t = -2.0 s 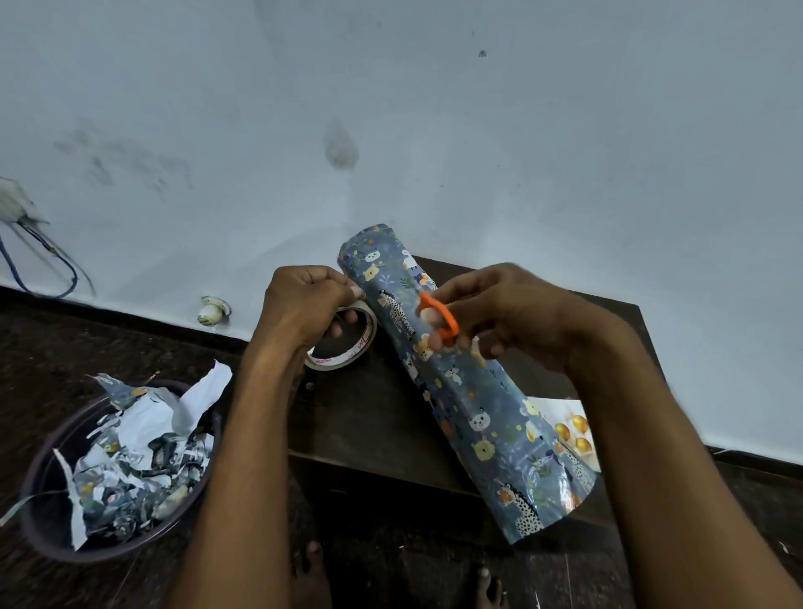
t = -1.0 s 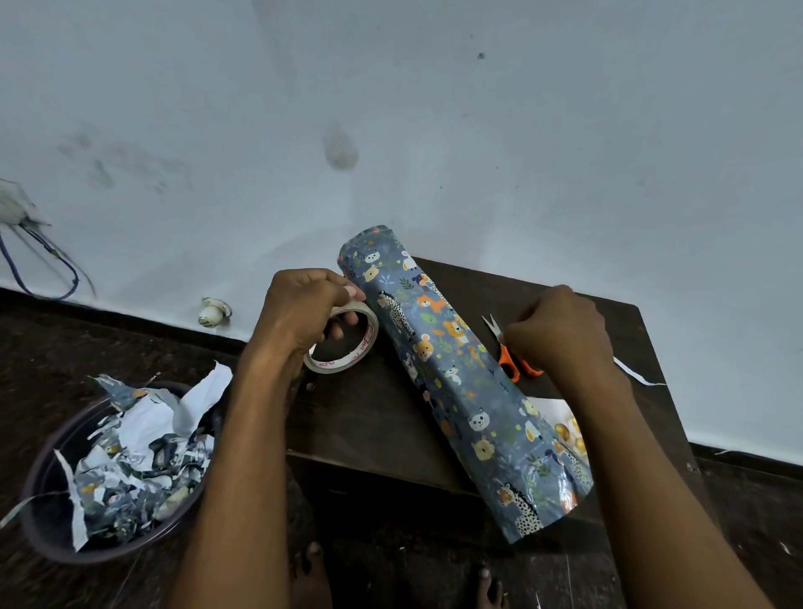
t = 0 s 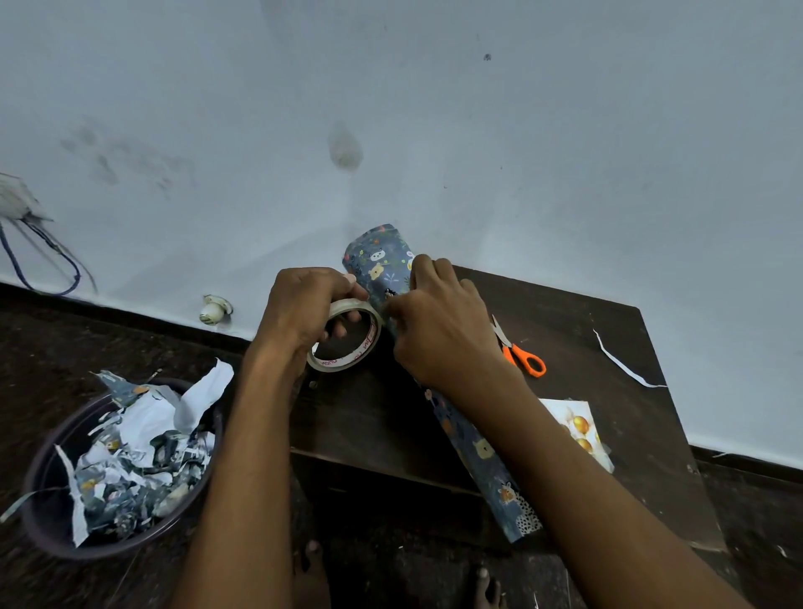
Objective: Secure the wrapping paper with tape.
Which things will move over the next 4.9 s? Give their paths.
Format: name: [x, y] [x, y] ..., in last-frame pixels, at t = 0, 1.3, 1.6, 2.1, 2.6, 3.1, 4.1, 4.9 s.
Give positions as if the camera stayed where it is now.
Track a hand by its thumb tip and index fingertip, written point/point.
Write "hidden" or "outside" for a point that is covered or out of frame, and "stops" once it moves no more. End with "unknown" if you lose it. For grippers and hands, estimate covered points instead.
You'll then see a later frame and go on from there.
gift in blue animal-print wrapping paper: [447, 404] [447, 404] [447, 404] [447, 404] [447, 404] [450, 373] [435, 375] [444, 393]
roll of clear tape: [345, 335] [728, 377] [729, 440] [675, 455] [659, 468] stops
left hand: [347, 278]/[365, 298] [577, 292]/[597, 284] [563, 309]/[587, 305] [535, 324]/[555, 327] [506, 320]/[533, 312] [443, 339]/[417, 330] [432, 341]/[439, 305] [439, 372]/[448, 337]
right hand: [391, 320]/[385, 308] [631, 344]/[633, 328] [661, 395]/[660, 396] [639, 416]/[634, 417] [659, 405]/[654, 408] [478, 386]/[483, 366] [442, 327]/[423, 304] [475, 341]/[482, 309]

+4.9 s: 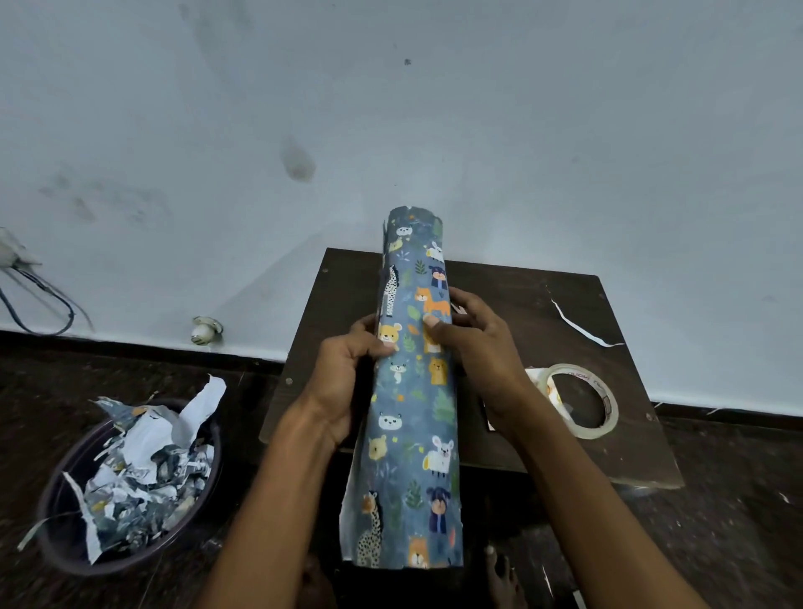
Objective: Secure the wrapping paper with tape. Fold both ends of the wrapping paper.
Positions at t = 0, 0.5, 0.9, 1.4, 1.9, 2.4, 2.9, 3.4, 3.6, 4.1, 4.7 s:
gift in blue animal-print wrapping paper: [412, 374] [419, 402] [427, 421] [424, 448] [424, 454] [452, 470] [466, 476] [474, 477] [475, 479] [472, 478] [436, 458]
left hand: [393, 351]/[406, 320] [420, 333]/[394, 310] [417, 356]/[392, 323] [410, 363]/[411, 348] [402, 344]/[412, 318] [460, 372]/[437, 309] [485, 392]/[465, 322] [485, 390]/[473, 325] [490, 397]/[480, 327] [485, 394]/[476, 329] [429, 350]/[411, 307]
right hand: [427, 320]/[433, 291] [435, 338]/[441, 316] [447, 339]/[464, 328] [439, 375]/[437, 357] [453, 345]/[429, 323] [463, 306]/[484, 318] [480, 300]/[491, 319] [483, 297]/[500, 287] [488, 302]/[488, 298] [506, 320]/[492, 313] [483, 311]/[499, 290]

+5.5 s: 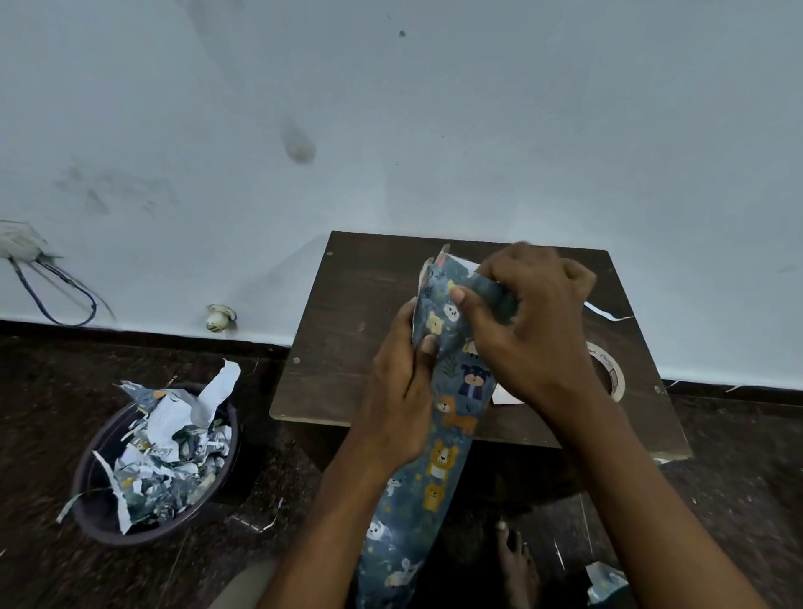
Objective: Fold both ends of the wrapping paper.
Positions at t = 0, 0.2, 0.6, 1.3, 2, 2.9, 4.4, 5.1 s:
gift in blue animal-print wrapping paper: [443, 436] [445, 436] [451, 441] [435, 437] [438, 424] [434, 409] [474, 469] [445, 415]
left hand: [431, 328]/[437, 294] [442, 335]/[445, 298] [456, 344]/[461, 325] [419, 324]/[428, 303] [388, 320]/[417, 326] [374, 305]/[430, 313] [494, 445]/[523, 403] [429, 361]/[455, 347]
right hand: [457, 288]/[472, 295] [458, 276]/[469, 293] [452, 278]/[463, 283] [449, 341]/[449, 326] [431, 331]/[438, 341] [433, 301]/[435, 298] [472, 373]/[490, 362] [501, 259]/[532, 239]

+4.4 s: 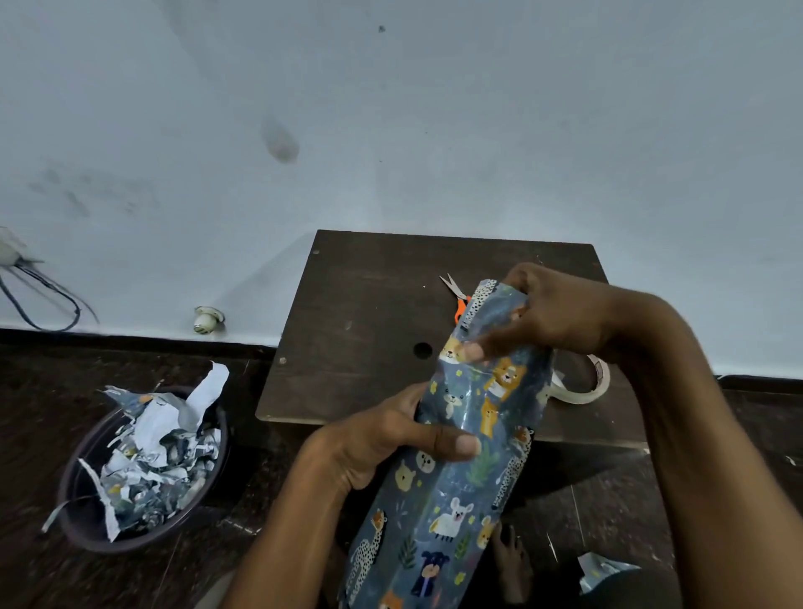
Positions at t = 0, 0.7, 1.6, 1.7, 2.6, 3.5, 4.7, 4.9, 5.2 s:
gift in blue animal-print wrapping paper: [458, 465] [429, 411] [401, 407] [401, 406] [418, 414] [418, 399] [437, 421] [431, 421] [440, 403]
left hand: [477, 440]/[506, 397] [413, 357]/[439, 342] [349, 307]/[362, 317] [352, 306]/[359, 317] [387, 313]/[388, 295] [385, 303]/[385, 300] [341, 274]/[337, 310] [336, 264]/[337, 273] [404, 294]/[387, 290]
right hand: [454, 368]/[474, 357] [483, 254]/[514, 233] [409, 308]/[430, 296] [411, 310]/[416, 315] [413, 337]/[431, 325] [415, 320]/[425, 309] [390, 365]/[407, 331] [394, 356]/[390, 334] [440, 291]/[419, 292]

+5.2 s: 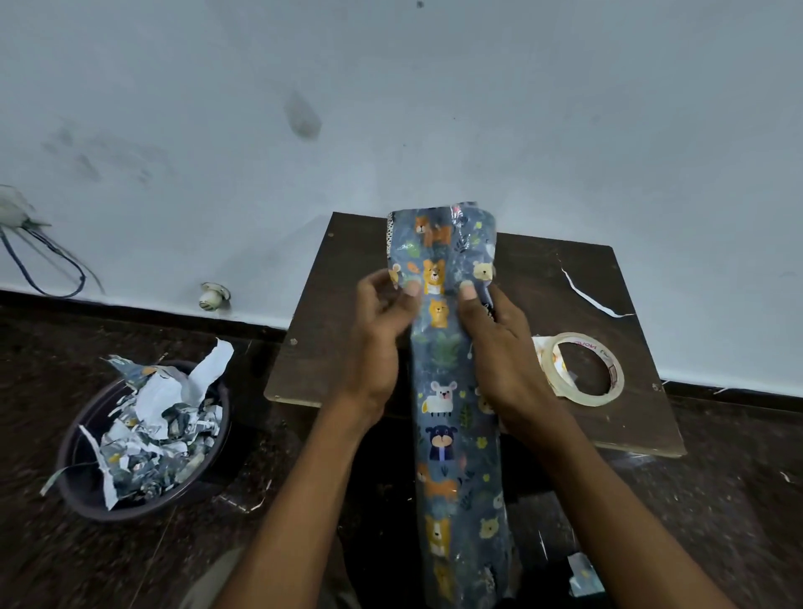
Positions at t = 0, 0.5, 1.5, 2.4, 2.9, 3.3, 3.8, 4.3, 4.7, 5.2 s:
gift in blue animal-print wrapping paper: [454, 396] [449, 400] [460, 408] [450, 408] [456, 401] [436, 418] [449, 434] [443, 419] [432, 403] [421, 408]
left hand: [426, 282]/[405, 278] [429, 302]/[427, 274] [437, 316]/[427, 304] [387, 275]/[386, 322] [455, 316]/[442, 307] [466, 337]/[455, 321] [514, 410]/[480, 337] [488, 368]/[471, 340] [437, 309]/[438, 306] [453, 327]/[443, 319]
right hand: [463, 282]/[440, 281] [449, 323]/[434, 305] [448, 336]/[442, 332] [445, 346]/[430, 319] [462, 322]/[444, 304] [473, 286]/[500, 255] [488, 267]/[504, 287] [491, 253]/[502, 264] [466, 284]/[507, 275] [523, 250]/[519, 258]

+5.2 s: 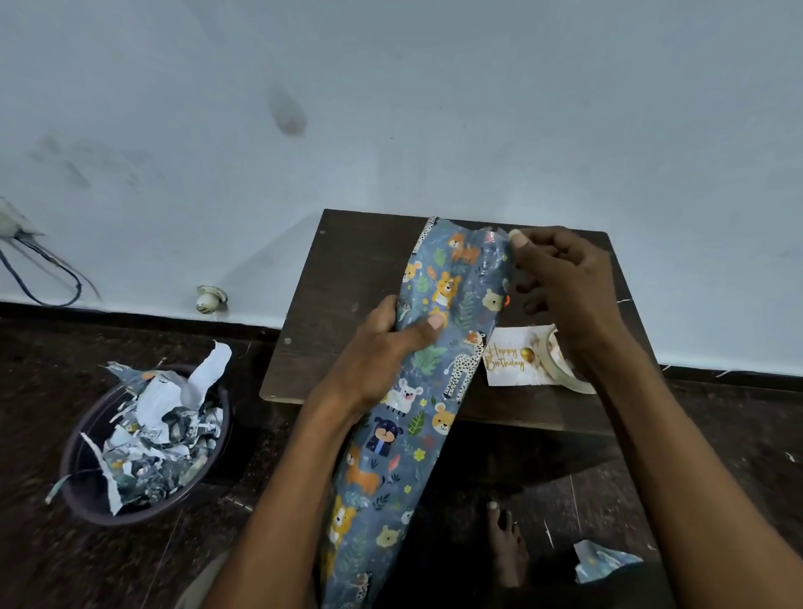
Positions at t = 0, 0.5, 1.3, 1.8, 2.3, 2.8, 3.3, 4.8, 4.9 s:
gift in blue animal-print wrapping paper: [417, 402] [426, 408] [426, 392] [418, 399] [418, 401] [416, 393] [416, 394] [426, 412] [429, 413]
left hand: [445, 318]/[436, 311] [464, 366]/[453, 327] [418, 305]/[420, 292] [412, 307]/[411, 298] [401, 312]/[402, 303] [393, 293]/[398, 288] [380, 273]/[380, 310] [427, 317]/[431, 315] [428, 316]/[430, 314]
right hand: [514, 238]/[510, 246] [513, 262]/[522, 265] [422, 315]/[406, 313] [429, 332]/[409, 307] [432, 330]/[423, 298] [439, 289]/[445, 320] [441, 292]/[465, 331] [469, 264]/[461, 287] [469, 266]/[456, 278]

